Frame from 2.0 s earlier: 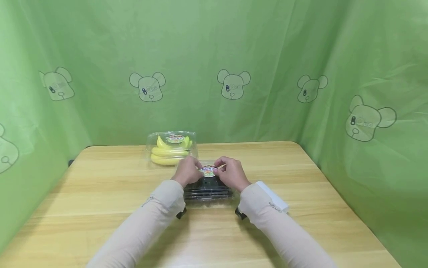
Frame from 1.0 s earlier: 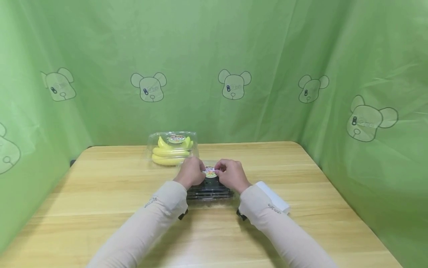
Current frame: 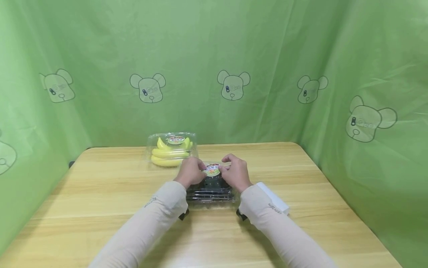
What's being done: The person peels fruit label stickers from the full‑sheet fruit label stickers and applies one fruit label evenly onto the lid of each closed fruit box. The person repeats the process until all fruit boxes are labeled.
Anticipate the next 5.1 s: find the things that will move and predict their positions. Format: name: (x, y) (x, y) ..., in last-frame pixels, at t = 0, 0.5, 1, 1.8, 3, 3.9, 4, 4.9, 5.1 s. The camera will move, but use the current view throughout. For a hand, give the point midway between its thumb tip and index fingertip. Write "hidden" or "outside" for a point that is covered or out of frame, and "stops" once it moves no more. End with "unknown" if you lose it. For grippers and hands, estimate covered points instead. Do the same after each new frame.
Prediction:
left hand: (217, 173) (214, 173) (213, 175) (213, 174) (209, 163) (180, 166) (180, 167) (185, 169) (185, 169)
right hand: (230, 164) (229, 167) (227, 169) (227, 171) (237, 162) (254, 169) (252, 171) (244, 175) (244, 175)

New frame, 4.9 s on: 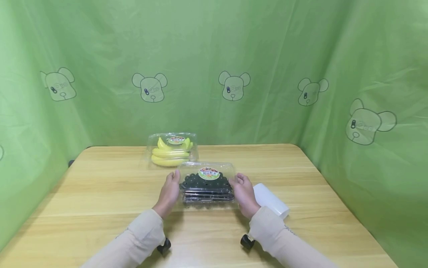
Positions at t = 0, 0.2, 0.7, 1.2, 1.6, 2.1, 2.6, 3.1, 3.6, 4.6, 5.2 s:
oval fruit label sticker: (209, 173) (209, 174) (212, 172) (215, 168) (218, 165) (220, 161) (224, 158) (229, 156) (230, 151) (231, 146) (231, 144)
clear plastic box of dark grapes: (207, 185) (207, 186) (210, 184) (212, 181) (215, 177) (217, 173) (221, 171) (225, 167) (227, 163) (228, 157) (229, 154)
left hand: (186, 169) (186, 169) (189, 166) (190, 162) (193, 159) (197, 159) (202, 156) (206, 156) (209, 154) (212, 152) (211, 150)
right hand: (244, 176) (244, 176) (247, 174) (250, 170) (253, 167) (255, 164) (259, 161) (263, 159) (264, 153) (264, 149) (263, 146)

